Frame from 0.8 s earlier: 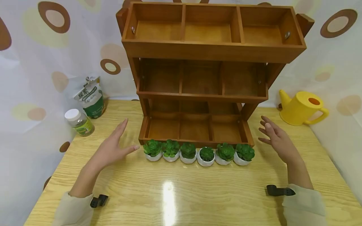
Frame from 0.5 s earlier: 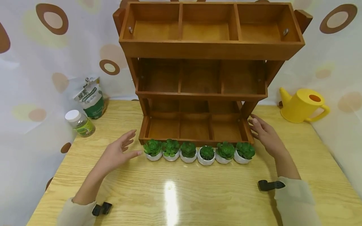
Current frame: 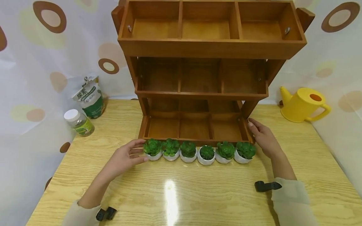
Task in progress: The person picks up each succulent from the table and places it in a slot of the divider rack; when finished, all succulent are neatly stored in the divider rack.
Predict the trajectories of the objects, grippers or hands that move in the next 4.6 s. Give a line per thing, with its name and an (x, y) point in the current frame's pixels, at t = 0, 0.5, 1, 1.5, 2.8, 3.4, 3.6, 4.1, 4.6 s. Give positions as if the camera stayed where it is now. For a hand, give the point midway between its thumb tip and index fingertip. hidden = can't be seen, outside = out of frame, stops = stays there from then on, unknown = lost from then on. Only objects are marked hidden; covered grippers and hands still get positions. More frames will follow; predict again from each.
green succulent in white pot: (153, 149) (153, 149) (153, 149) (153, 150) (150, 122) (162, 120) (164, 122) (165, 125) (166, 126)
left hand: (152, 147) (153, 147) (156, 147) (157, 148) (153, 121) (165, 119) (166, 120) (168, 123) (168, 124)

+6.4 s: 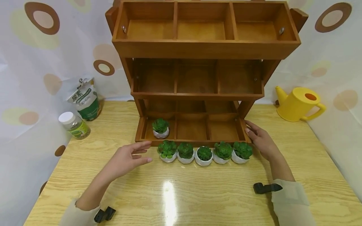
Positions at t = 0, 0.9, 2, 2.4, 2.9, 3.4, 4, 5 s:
light green succulent in white pot: (167, 151) (167, 151) (168, 152) (168, 154) (164, 149) (168, 134) (182, 123) (194, 125)
left hand: (158, 148) (165, 149) (170, 150) (174, 151) (170, 146) (174, 133) (187, 123) (198, 123)

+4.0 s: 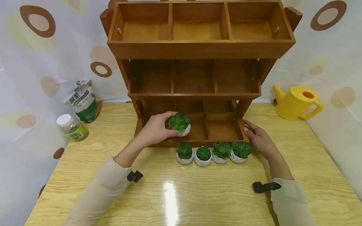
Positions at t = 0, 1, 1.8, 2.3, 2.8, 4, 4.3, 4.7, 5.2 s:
light green succulent in white pot: (180, 124) (192, 125) stops
left hand: (185, 124) (196, 123) (198, 124) (198, 122) (185, 127) (177, 150) (179, 154) (183, 152) (185, 150)

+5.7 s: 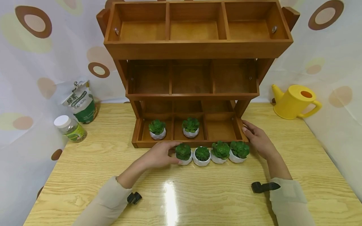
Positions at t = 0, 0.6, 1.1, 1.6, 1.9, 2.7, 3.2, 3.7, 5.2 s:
dark green succulent in white pot: (183, 154) (183, 155) (181, 155) (181, 151) (182, 145) (197, 128) (208, 125) (215, 121) (226, 128)
left hand: (188, 151) (189, 153) (187, 153) (185, 148) (186, 143) (200, 127) (211, 123) (218, 120) (230, 126)

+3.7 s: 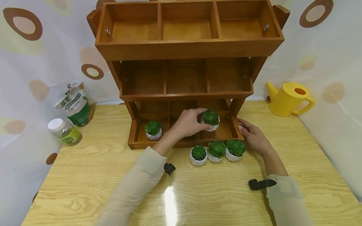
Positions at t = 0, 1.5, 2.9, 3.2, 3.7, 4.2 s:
dark green succulent in white pot: (210, 120) (222, 127) stops
left hand: (214, 119) (226, 124) (223, 119) (221, 117) (211, 124) (201, 137)

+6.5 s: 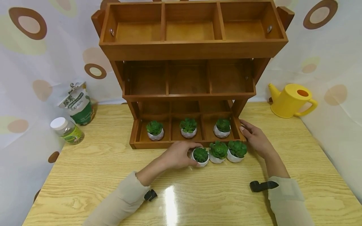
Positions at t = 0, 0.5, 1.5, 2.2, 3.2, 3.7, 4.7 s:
small spiky succulent in white pot: (200, 156) (197, 151) (184, 129) (160, 101) (147, 77) (146, 81) (145, 86)
left hand: (206, 154) (202, 149) (189, 129) (166, 101) (154, 78) (153, 81) (147, 90)

